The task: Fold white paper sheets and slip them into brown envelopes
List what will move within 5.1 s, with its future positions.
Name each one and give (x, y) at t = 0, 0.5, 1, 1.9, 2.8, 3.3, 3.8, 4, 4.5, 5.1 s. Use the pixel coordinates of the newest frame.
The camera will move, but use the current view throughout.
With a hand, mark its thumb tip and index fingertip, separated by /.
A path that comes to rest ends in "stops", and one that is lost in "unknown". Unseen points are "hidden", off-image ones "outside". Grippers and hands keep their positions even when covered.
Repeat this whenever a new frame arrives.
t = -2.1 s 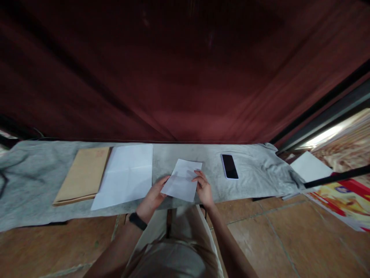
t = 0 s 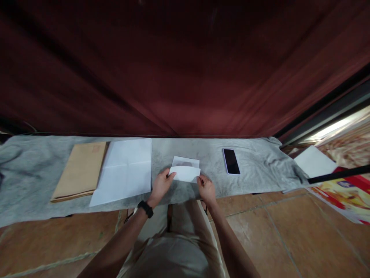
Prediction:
small folded white paper: (186, 171) (186, 168) (186, 168) (186, 166) (185, 166) (187, 165) (186, 162) (185, 165) (186, 168) (187, 169)
left hand: (175, 173)/(174, 175) (176, 167)/(174, 168) (176, 163)/(174, 165) (177, 163)/(174, 164) (177, 163)/(175, 158) (184, 174)/(186, 165) (183, 175)/(185, 164) (182, 173)/(180, 163) (177, 172)/(174, 162) (177, 173)/(174, 162)
right hand: (198, 178)/(196, 181) (198, 172)/(198, 176) (199, 170)/(200, 174) (190, 171)/(191, 164) (188, 173)/(191, 164) (190, 172)/(192, 164) (185, 171)/(186, 163) (188, 172)/(189, 163) (197, 170)/(198, 162) (198, 165)/(197, 164)

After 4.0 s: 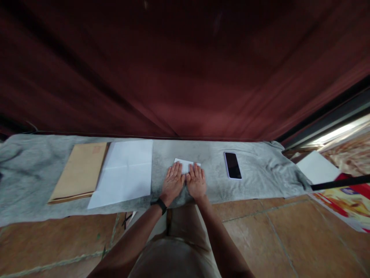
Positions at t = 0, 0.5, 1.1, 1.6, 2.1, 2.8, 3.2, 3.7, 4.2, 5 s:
small folded white paper: (186, 168) (187, 171) (188, 172) (185, 163) (191, 174) (188, 174) (188, 176) (186, 170) (185, 177) (184, 175)
left hand: (182, 177)/(181, 166) (178, 175)/(175, 164) (178, 176)/(175, 165) (157, 170)/(157, 161) (186, 178)/(188, 169) (182, 174)/(180, 164) (179, 174)/(177, 162) (177, 178)/(180, 176) (171, 185)/(177, 184) (173, 193)/(179, 186)
right hand: (188, 175)/(190, 166) (198, 173)/(199, 166) (199, 168)/(198, 167) (196, 175)/(193, 174) (199, 182)/(191, 176) (197, 176)/(196, 168) (198, 170)/(196, 171) (199, 181)/(195, 179) (200, 181)/(197, 176) (186, 189)/(185, 179)

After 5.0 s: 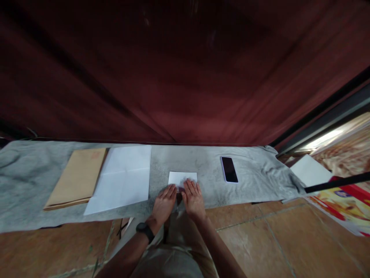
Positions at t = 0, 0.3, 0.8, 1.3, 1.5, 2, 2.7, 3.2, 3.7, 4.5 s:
left hand: (171, 198)/(177, 191) (173, 196)/(179, 191) (171, 197)/(177, 191) (176, 195)/(178, 192) (177, 191)/(179, 182) (176, 191)/(176, 182) (174, 193)/(173, 179) (176, 194)/(178, 185) (175, 195)/(178, 187) (179, 199)/(183, 192)
right hand: (184, 194)/(183, 184) (186, 195)/(183, 184) (185, 195)/(183, 185) (186, 191)/(185, 181) (188, 192)/(187, 181) (195, 180)/(195, 172) (198, 179)/(198, 182) (199, 180)/(199, 183) (200, 180)/(199, 181) (202, 180)/(201, 178)

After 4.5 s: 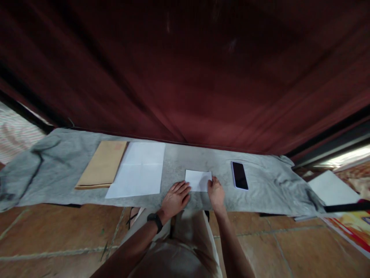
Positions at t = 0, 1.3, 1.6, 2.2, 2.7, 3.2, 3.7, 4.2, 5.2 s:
right hand: (211, 182)/(211, 180) (208, 180)/(208, 182) (209, 182)/(208, 181) (211, 183)/(212, 178) (196, 190)/(197, 180) (199, 190)/(201, 181) (198, 196)/(201, 183) (193, 199)/(195, 186) (208, 192)/(210, 181)

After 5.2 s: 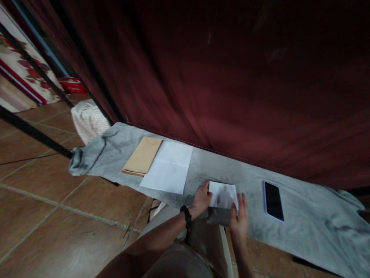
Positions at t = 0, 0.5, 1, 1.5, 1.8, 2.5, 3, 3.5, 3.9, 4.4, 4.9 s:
left hand: (209, 195)/(211, 184) (208, 188)/(209, 179) (217, 209)/(217, 193) (214, 208)/(213, 192) (212, 202)/(213, 192) (215, 199)/(213, 186) (215, 198)/(212, 184) (206, 201)/(207, 188) (145, 159)/(136, 156) unknown
right hand: (233, 207)/(237, 196) (219, 198)/(220, 188) (221, 194)/(224, 184) (235, 195)/(236, 193) (238, 197)/(236, 196) unknown

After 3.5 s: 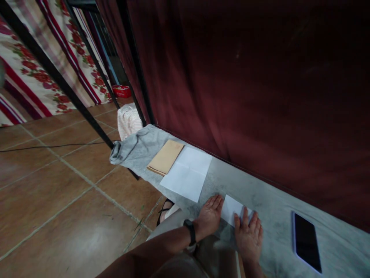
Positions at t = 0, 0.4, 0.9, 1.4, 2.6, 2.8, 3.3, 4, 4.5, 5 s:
small folded white paper: (235, 212) (235, 212) (235, 212) (235, 212) (235, 212) (236, 209) (237, 212) (240, 213) (239, 212) (242, 212)
brown envelope: (166, 157) (166, 157) hidden hidden (183, 172) stops
left hand: (222, 216)/(225, 202) (170, 160)/(162, 155) unknown
right hand: (238, 222)/(245, 210) (238, 221)/(246, 209) (238, 220)/(245, 208) (237, 218)/(246, 208) (238, 218)/(245, 207) (239, 217)/(246, 207) (254, 225)/(261, 218) (257, 223)/(254, 221) (257, 223)/(254, 223) (262, 227)/(259, 221)

